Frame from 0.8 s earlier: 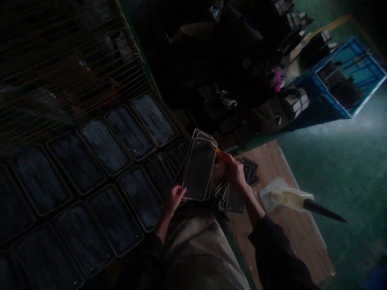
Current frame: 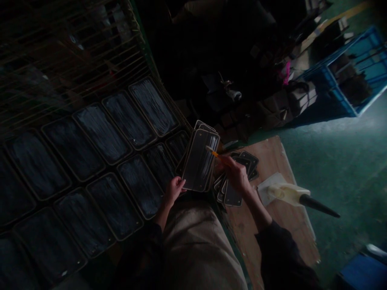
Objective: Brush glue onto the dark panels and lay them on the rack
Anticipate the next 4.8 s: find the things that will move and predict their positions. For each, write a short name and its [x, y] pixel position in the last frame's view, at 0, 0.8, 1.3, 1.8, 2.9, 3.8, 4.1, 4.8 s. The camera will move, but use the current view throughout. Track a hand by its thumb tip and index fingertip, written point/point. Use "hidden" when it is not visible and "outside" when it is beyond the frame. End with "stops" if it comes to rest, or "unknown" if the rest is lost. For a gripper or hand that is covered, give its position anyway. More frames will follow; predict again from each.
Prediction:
yellow-handled glue brush: [216, 155] [206, 163] [200, 162] [203, 140] [197, 190] [210, 176] [206, 198] [216, 148]
right hand: [223, 164]/[218, 159] [213, 168]/[208, 164] [204, 174]/[199, 169] [207, 149]/[202, 144] [206, 198]/[201, 194] [216, 188]/[210, 183] [214, 210]/[207, 205] [223, 157]/[219, 151]

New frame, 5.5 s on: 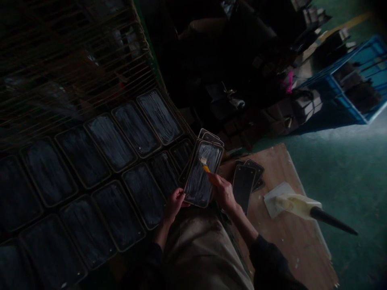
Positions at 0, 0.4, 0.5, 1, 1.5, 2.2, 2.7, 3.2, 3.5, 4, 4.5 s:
yellow-handled glue brush: [207, 169] [226, 179] [243, 169] [239, 167] [235, 165] [281, 191] [291, 206] [285, 203] [280, 205] [269, 214] [271, 209]
dark rectangular panel: [203, 174] [203, 175] [205, 176] [188, 175] [173, 180] [174, 176] stops
dark rectangular panel: hidden hidden hidden [211, 161] [214, 172] [253, 198] [260, 209] [249, 195] [245, 195] [246, 194] [243, 193]
small stack of dark panels: [201, 160] [201, 160] [201, 160] [208, 154] [213, 167] [248, 191] [257, 202] [246, 189] stops
left hand: [187, 193]/[185, 192] [188, 196]/[188, 192] [189, 198]/[190, 192] [170, 203]/[171, 197] [163, 208]/[163, 203] [177, 205]/[174, 206] [232, 212]/[224, 203] [231, 204]/[231, 202] [234, 213]/[231, 211] [232, 214]/[230, 214] [232, 208]/[226, 207]
right hand: [212, 182]/[206, 176] [234, 199]/[230, 188] [241, 181]/[238, 172] [214, 159]/[222, 160] [224, 162]/[234, 165] [262, 190]/[276, 192] [271, 205]/[281, 210] [270, 203]/[268, 198] [268, 212]/[264, 204] [253, 214]/[250, 210] [264, 219]/[260, 208]

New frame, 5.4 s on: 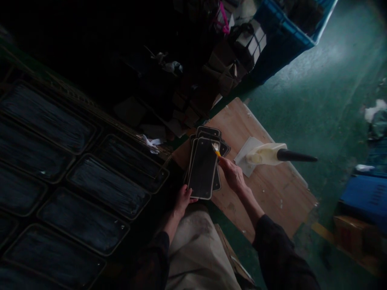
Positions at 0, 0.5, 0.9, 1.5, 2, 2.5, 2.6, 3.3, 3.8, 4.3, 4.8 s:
yellow-handled glue brush: [219, 155] [210, 196] [213, 173] [205, 182] [203, 187] [203, 181] [204, 171] [205, 159] [220, 152] [211, 198] [220, 187]
right hand: [221, 165]/[218, 158] [215, 206]/[210, 201] [221, 176]/[215, 174] [210, 191]/[205, 186] [208, 180]/[205, 184] [210, 178]/[207, 180] [212, 168]/[209, 169] [212, 169]/[207, 164] [226, 163]/[223, 157] [219, 208]/[214, 204] [229, 187]/[224, 186]

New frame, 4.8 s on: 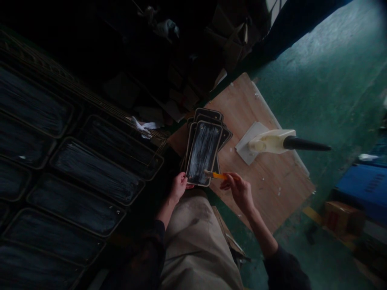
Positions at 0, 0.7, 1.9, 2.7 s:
yellow-handled glue brush: [218, 176] [227, 147] [203, 184] [263, 189]
dark rectangular panel: [204, 153] [204, 155] [205, 153] [226, 168]
left hand: [191, 177]/[189, 178] [193, 177]/[188, 178] [192, 177]/[190, 178] [207, 197]/[207, 176]
right hand: [228, 176]/[223, 175] [236, 154]/[231, 151] [212, 189]/[207, 186] [267, 197]/[264, 184]

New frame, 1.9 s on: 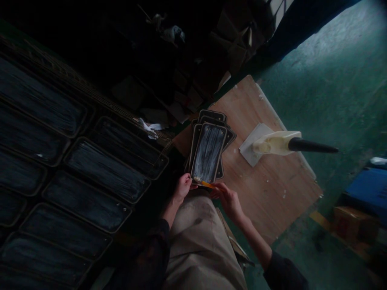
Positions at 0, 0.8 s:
yellow-handled glue brush: [207, 184] [267, 190]
dark rectangular panel: [209, 154] [230, 169]
left hand: [196, 178]/[194, 178] [211, 196]/[211, 177]
right hand: [216, 189]/[211, 187] [271, 198]/[269, 186]

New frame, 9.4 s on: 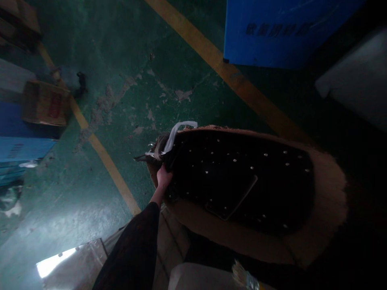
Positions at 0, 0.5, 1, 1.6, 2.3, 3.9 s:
yellow-handled glue brush: hidden hidden hidden outside outside [224, 243]
bunch of dark studded panels: [171, 159] [211, 173] [218, 169] [217, 168] [209, 176] [193, 245]
left hand: [171, 171]/[167, 164] [204, 197]/[195, 181] [242, 199]/[218, 182] [243, 201]/[220, 182] [208, 195]/[198, 183] [173, 253]/[187, 246]

